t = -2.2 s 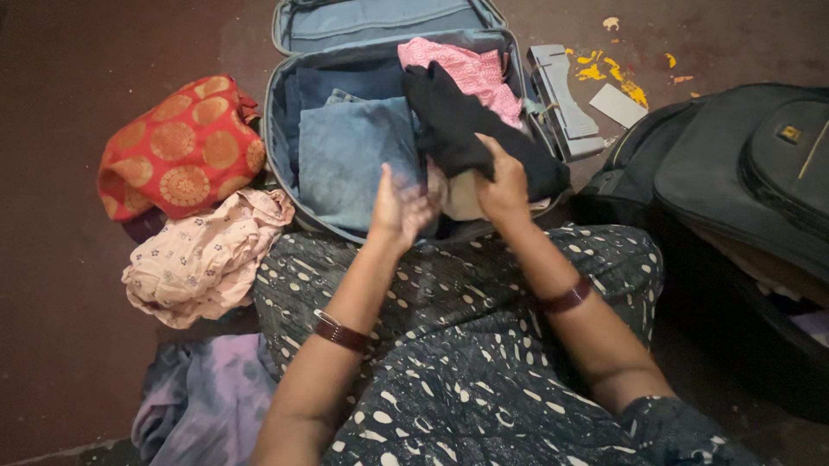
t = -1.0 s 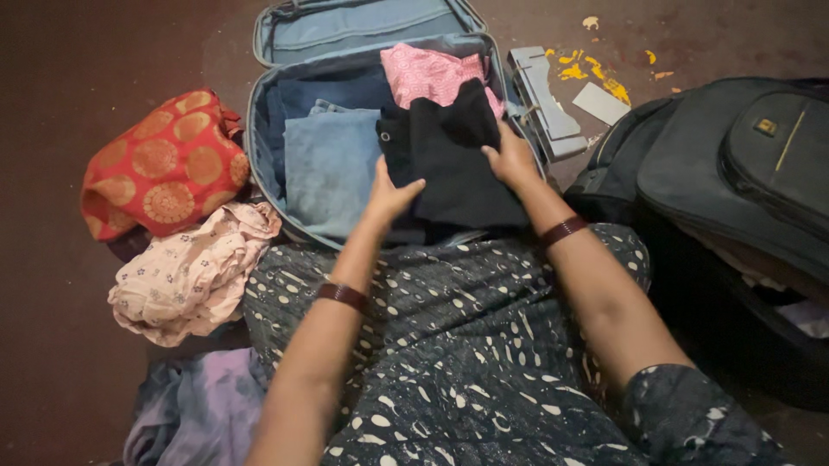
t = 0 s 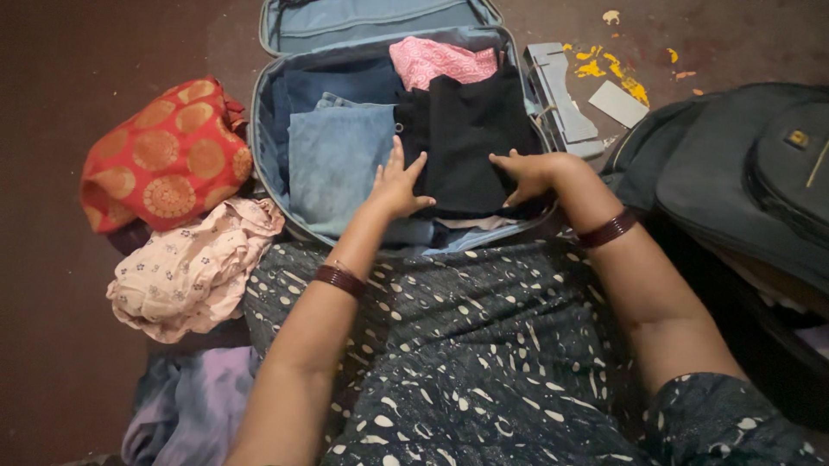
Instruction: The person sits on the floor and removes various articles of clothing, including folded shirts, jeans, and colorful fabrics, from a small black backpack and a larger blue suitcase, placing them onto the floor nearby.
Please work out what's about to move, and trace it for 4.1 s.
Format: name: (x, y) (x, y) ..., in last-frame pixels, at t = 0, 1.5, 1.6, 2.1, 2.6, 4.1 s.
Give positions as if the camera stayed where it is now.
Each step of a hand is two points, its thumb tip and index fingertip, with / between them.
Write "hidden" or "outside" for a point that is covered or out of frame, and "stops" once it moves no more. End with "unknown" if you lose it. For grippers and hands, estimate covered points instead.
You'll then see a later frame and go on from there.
folded black garment: (464, 145) (472, 133) (473, 134) (482, 138) stops
red fabric with gold circles: (168, 157) (168, 157) (168, 157) (168, 157) (168, 157) (372, 253)
left hand: (432, 205)/(422, 152) (447, 216)/(447, 174) (449, 218)/(449, 175) (346, 241)/(322, 214) (178, 178)/(192, 185) (295, 270)/(308, 259)
right hand: (509, 209)/(490, 152) (485, 212)/(496, 143) (484, 213)/(498, 140) (468, 201)/(501, 171) (465, 215)/(493, 175) (429, 234)/(414, 212)

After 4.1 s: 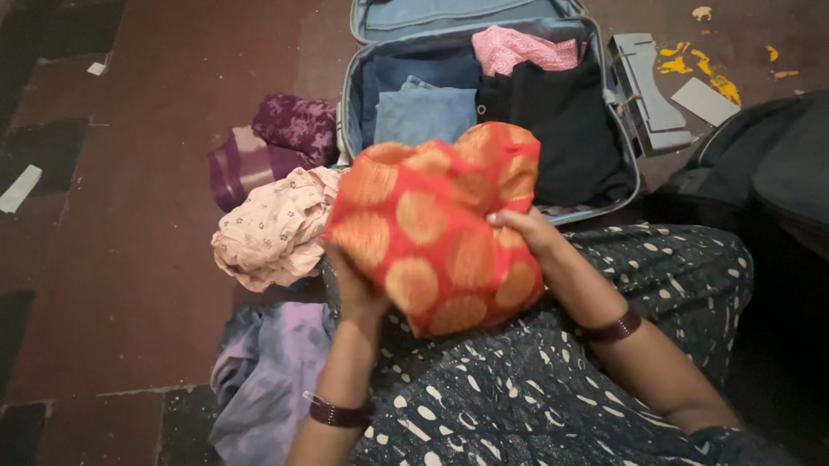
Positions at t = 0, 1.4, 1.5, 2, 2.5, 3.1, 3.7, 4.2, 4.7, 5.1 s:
red fabric with gold circles: (438, 230) (525, 120) (525, 115) (517, 115) (515, 125) (526, 108) (530, 122) stops
peach floral garment: (275, 230) (275, 230) (275, 230) (275, 230) (275, 230) (275, 230) (275, 230) (275, 230) (273, 204) (302, 204)
left hand: (363, 241)/(374, 234) (527, 179)/(520, 96) (526, 181)/(521, 101) (521, 188)/(513, 110) (529, 187)/(519, 112) (546, 169)/(527, 102) (501, 228)/(501, 164) (444, 224)/(426, 187) (304, 233)/(278, 188) (303, 220)/(309, 198)
right hand: (493, 218)/(478, 197) (560, 108)/(564, 93) (556, 107)/(572, 90) (542, 95)/(562, 67) (545, 84)/(581, 84) (549, 121)/(575, 89) (518, 208)/(557, 131) (523, 210)/(562, 135) (465, 211)/(486, 156) (354, 235)/(359, 154)

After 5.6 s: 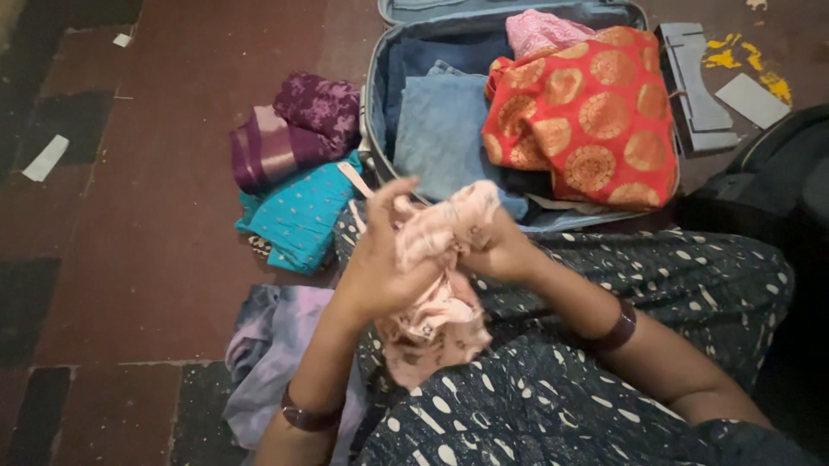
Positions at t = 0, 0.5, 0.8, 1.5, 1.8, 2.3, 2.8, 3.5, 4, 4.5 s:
peach floral garment: (434, 272) (522, 96) (558, 36) (445, 91) (445, 87) (438, 88) (437, 95) (435, 83) (444, 61) (457, 72)
left hand: (431, 257)/(404, 193) (518, 292)/(520, 275) (429, 136)/(428, 131) (419, 92)/(402, 65) (452, 92)/(431, 55) (431, 71)/(425, 67) (430, 81)/(416, 74) (434, 131)/(424, 69) (439, 104)/(415, 67) (444, 189)/(424, 151)
right hand: (446, 253)/(433, 223) (593, 79)/(553, 66) (570, 50)/(600, 13) (464, 122)/(456, 80) (452, 108)/(451, 55) (437, 71)/(445, 57) (440, 78)/(452, 63) (442, 114)/(453, 68) (452, 94)/(474, 50) (456, 168)/(474, 122)

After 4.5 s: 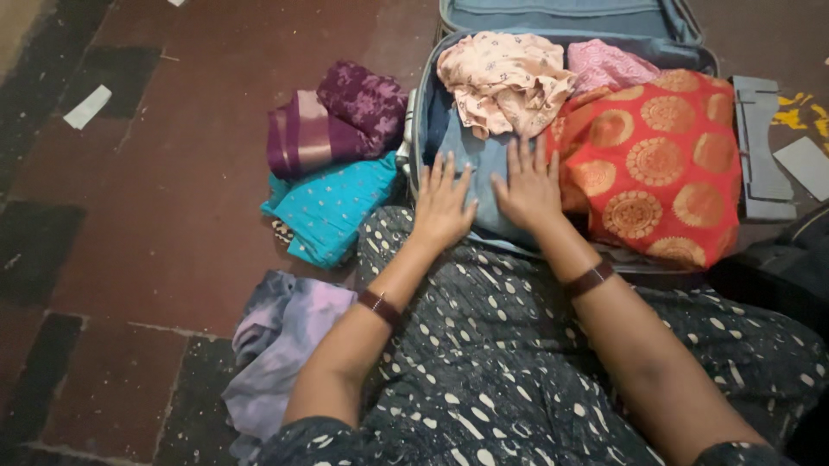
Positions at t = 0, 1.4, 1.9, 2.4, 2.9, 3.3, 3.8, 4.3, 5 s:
purple saree with gold border: (334, 120) (290, 69) (522, 130) (528, 100) (539, 100) (541, 124) stops
left hand: (472, 198)/(460, 157) (242, 142)/(247, 107) (397, 98)/(410, 76) (480, 136)/(436, 105) (508, 161)/(472, 113) (512, 155)/(487, 104) (510, 158)/(488, 99) (519, 223)/(495, 151) (361, 240)/(353, 195)
right hand: (488, 179)/(515, 137) (467, 187)/(488, 163) (613, 186)/(591, 166) (515, 191)/(508, 199) (513, 166)/(507, 173) (515, 131)/(572, 84) (525, 148)/(565, 90) (611, 181)/(675, 135) (610, 180)/(668, 143)

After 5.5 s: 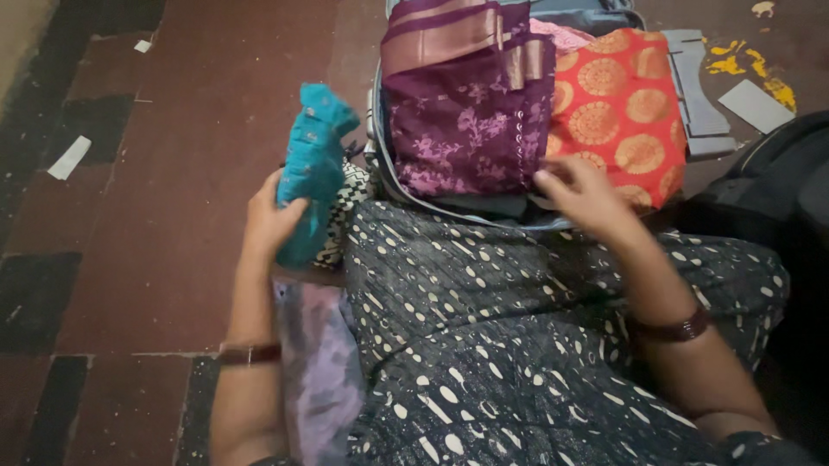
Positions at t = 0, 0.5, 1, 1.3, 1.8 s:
turquoise dotted garment: (312, 171) (490, 248) (491, 213) (638, 11) (575, 33)
left hand: (305, 200)/(290, 168) (445, 291)/(418, 235) (450, 281)/(429, 234) (505, 98)/(490, 48) (499, 142)/(477, 100)
right hand: (536, 179)/(536, 167) (535, 191)/(498, 194) (537, 220)/(530, 181) (641, 47)/(657, 9) (611, 36)/(630, 11)

